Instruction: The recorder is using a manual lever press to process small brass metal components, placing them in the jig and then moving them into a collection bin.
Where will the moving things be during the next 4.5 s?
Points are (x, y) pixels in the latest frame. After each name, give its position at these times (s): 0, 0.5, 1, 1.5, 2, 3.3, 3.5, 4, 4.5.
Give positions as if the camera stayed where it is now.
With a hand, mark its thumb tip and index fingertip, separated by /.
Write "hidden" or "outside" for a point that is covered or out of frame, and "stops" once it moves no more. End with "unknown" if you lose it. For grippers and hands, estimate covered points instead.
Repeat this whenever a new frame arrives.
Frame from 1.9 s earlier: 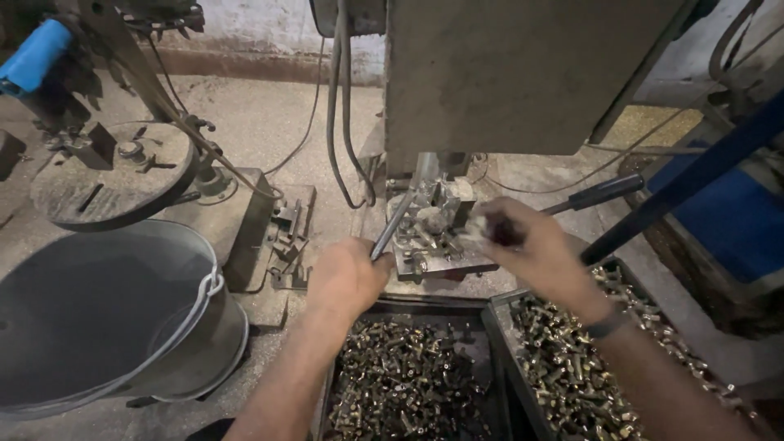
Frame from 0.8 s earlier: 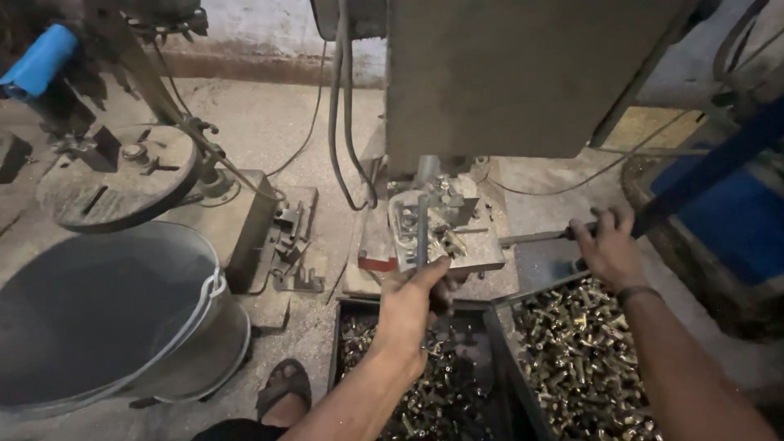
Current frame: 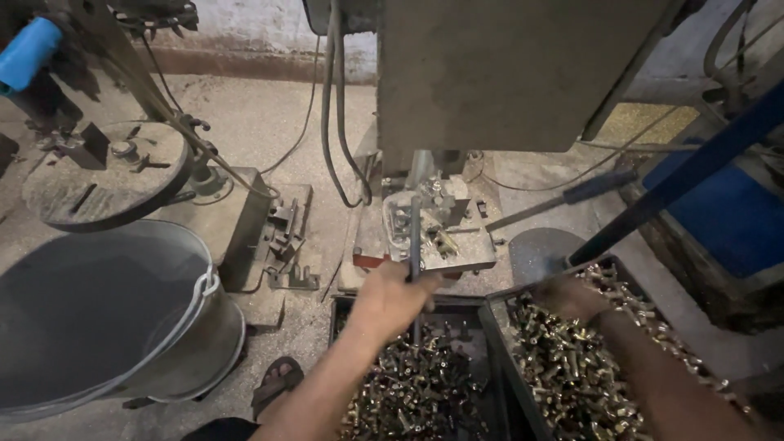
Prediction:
steel clamp rod: (415, 266) (378, 238) (378, 236) (393, 250) (416, 261) (374, 238) (373, 239) (389, 252) (404, 254)
press lever with black grip: (565, 198) (565, 198) (565, 198) (565, 198) (570, 217) (574, 203) stops
brass fitting: hidden hidden (489, 277) (435, 195) (436, 185) hidden hidden hidden hidden
brass fitting: hidden hidden hidden hidden hidden hidden hidden (482, 261) (477, 305)
left hand: (436, 283)/(425, 303) (389, 257)/(367, 261) (387, 255)/(367, 259) (414, 273)/(395, 288) (435, 258)/(438, 286) (386, 254)/(364, 258) (386, 254)/(366, 257) (433, 236)/(424, 205) (437, 254)/(421, 265)
right hand: (537, 299)/(538, 298) (521, 348)/(517, 337) (496, 282)/(504, 278) (436, 215)/(463, 218) (574, 204)/(595, 187) (522, 354)/(519, 348) (525, 354)/(526, 352) (503, 278)/(499, 272) (486, 306)/(477, 299)

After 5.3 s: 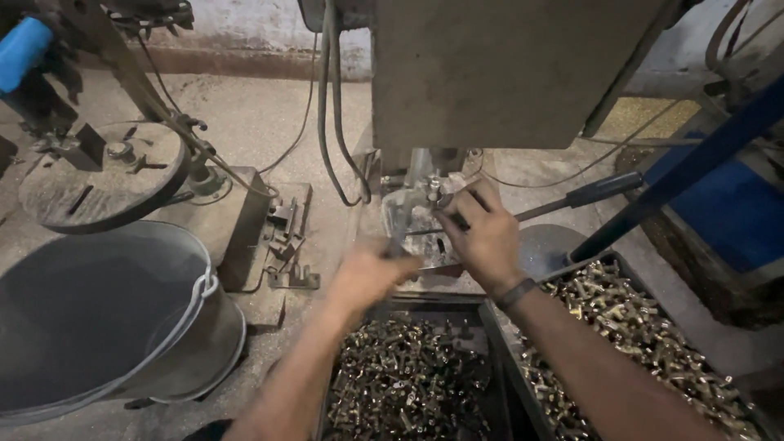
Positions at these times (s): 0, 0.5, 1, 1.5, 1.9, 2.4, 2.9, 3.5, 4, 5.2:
steel clamp rod: (396, 254) (414, 265) (413, 262) (408, 266) (380, 245) (378, 246) (380, 246) (415, 268) (415, 264) (375, 246)
press lever with black grip: (567, 202) (569, 220) (572, 236) (565, 204) (565, 204) (565, 204) (565, 204) (563, 207) (569, 232) (564, 201)
brass fitting: (435, 191) (404, 257) stops
brass fitting: hidden hidden hidden hidden hidden hidden (422, 217) (436, 190) (436, 190) hidden
left hand: (421, 265)/(408, 274) (435, 252)/(434, 274) (434, 253)/(429, 274) (428, 267)/(402, 276) (394, 255)/(379, 253) (392, 254)/(378, 255) (397, 252)/(379, 248) (439, 261)/(434, 280) (436, 258)/(436, 275) (388, 256)/(379, 266)
right hand: (438, 214)/(450, 213) (569, 206)/(593, 192) (576, 214)/(585, 217) (531, 336)/(528, 325) (522, 346)/(526, 346) (513, 317)/(514, 313) (433, 226)/(434, 216) (566, 167)/(599, 146) (576, 220)/(595, 212) (511, 360)/(517, 357)

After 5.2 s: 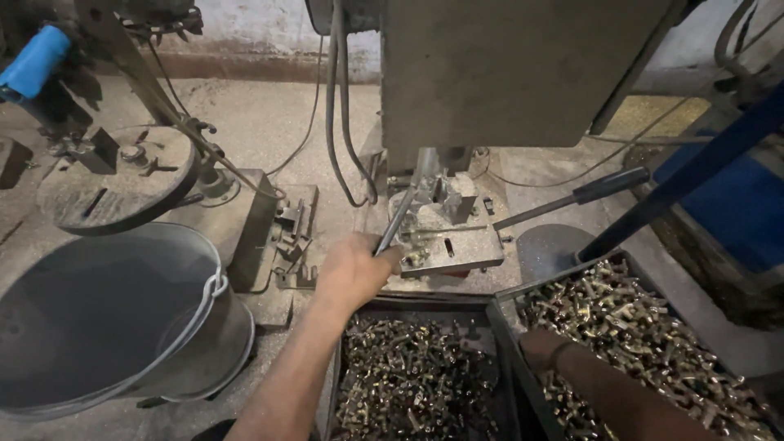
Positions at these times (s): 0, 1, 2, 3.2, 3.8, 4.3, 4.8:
steel clamp rod: (386, 241) (391, 241) (423, 262) (420, 256) (383, 242) (384, 241) (419, 260)
brass fitting: hidden (448, 207) (444, 185) (444, 185) (444, 185) (444, 185) hidden
brass fitting: hidden hidden hidden hidden hidden (481, 231) (439, 186)
left hand: (399, 251)/(390, 261) (403, 254)/(391, 261) (461, 278)/(457, 294) (440, 254)/(445, 274) (393, 256)/(387, 264) (396, 254)/(383, 254) (453, 288)/(436, 302)
right hand: (520, 357)/(526, 354) (442, 228)/(445, 225) (518, 190)/(518, 182) (661, 193)/(657, 201) (524, 353)/(522, 342) (470, 262)/(466, 238) (440, 211)/(458, 196)

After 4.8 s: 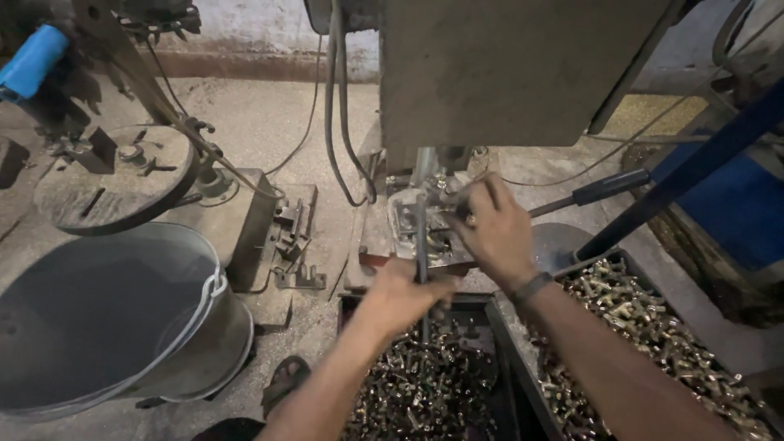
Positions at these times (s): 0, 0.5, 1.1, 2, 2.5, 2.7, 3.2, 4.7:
steel clamp rod: (423, 263) (423, 258) (424, 257) (384, 245) (389, 246) (407, 261) (425, 265) (380, 248)
press lever with black grip: (573, 200) (576, 219) (580, 223) (574, 207) (574, 207) (574, 207) (580, 218) (570, 207)
brass fitting: hidden hidden hidden (522, 303) (443, 194) (441, 190) (446, 189) hidden
left hand: (457, 291)/(440, 305) (443, 254)/(443, 283) (444, 255)/(447, 278) (398, 258)/(382, 263) (399, 258)/(379, 265) (425, 284)/(411, 298) (441, 261)/(448, 285) (392, 261)/(378, 265)
right hand: (443, 215)/(461, 200) (579, 206)/(598, 193) (631, 188)/(635, 193) (539, 308)/(538, 304) (443, 220)/(440, 208) (441, 212)/(443, 204) (582, 203)/(599, 191) (531, 336)/(531, 333)

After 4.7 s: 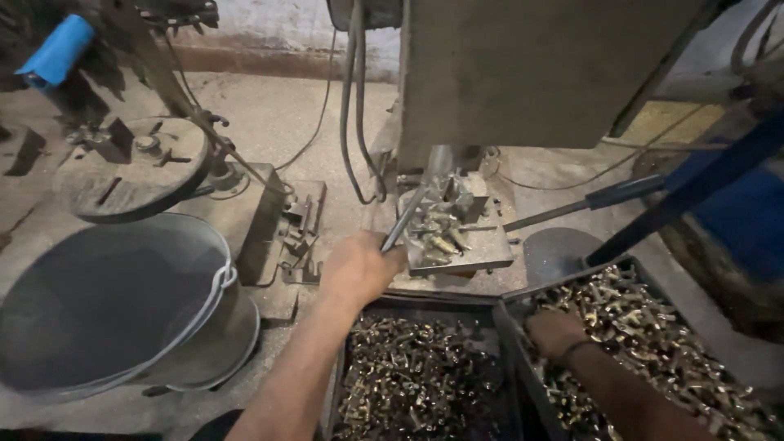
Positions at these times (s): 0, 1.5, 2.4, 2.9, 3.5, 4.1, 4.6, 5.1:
steel clamp rod: (392, 239) (436, 260) (424, 261) (393, 237) (400, 237) (409, 252) (403, 237) (439, 262)
press lever with black grip: (587, 202) (593, 225) (595, 203) stops
brass fitting: hidden hidden hidden hidden (515, 259) (494, 238) (466, 191) (465, 183)
left hand: (404, 252)/(390, 256) (454, 256)/(456, 281) (445, 275)/(433, 294) (407, 253)/(385, 254) (412, 251)/(392, 252) (448, 230)/(444, 223) (414, 243)/(409, 240) (472, 268)/(472, 279)
right hand: (539, 332)/(538, 329) (595, 211)/(612, 200) (564, 325)/(565, 326) (565, 345)/(556, 327) (518, 270)/(521, 262) (499, 252)/(499, 243) (463, 223)/(468, 216) (543, 175)/(562, 168)

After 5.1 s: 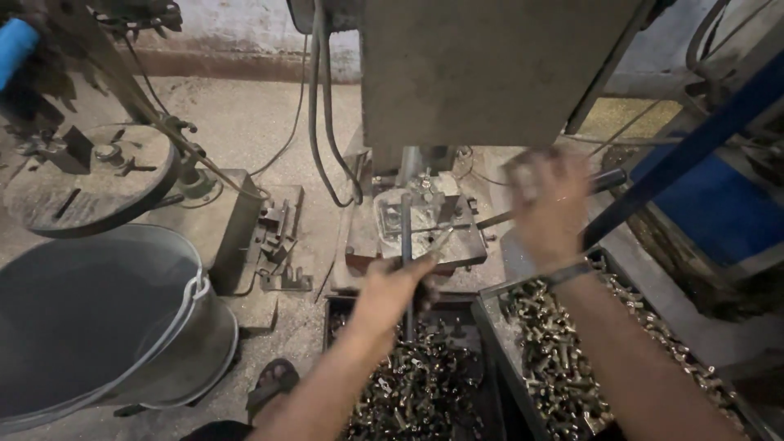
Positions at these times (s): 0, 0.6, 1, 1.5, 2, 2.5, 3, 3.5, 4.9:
steel clamp rod: (407, 263) (407, 259) (404, 263) (371, 249) (368, 246) (376, 246) (387, 255) (381, 258) (402, 262)
press lever with black grip: (554, 200) (557, 230) (557, 221) (546, 200) (546, 200) (546, 200) (546, 200) (546, 200) (552, 231)
left hand: (439, 268)/(440, 278) (425, 247)/(424, 272) (425, 251)/(425, 273) (383, 259)/(361, 267) (385, 259)/(366, 264) (387, 256)/(370, 262) (414, 277)/(383, 278) (404, 252)/(408, 272) (420, 248)/(428, 273)
right hand: (504, 174)/(521, 166) (554, 222)/(567, 212) (606, 189)/(611, 191) (534, 343)/(528, 333) (512, 323)/(517, 324) (419, 217)/(427, 206) (419, 202)/(429, 195) (496, 197)/(498, 188) (547, 224)/(564, 214)

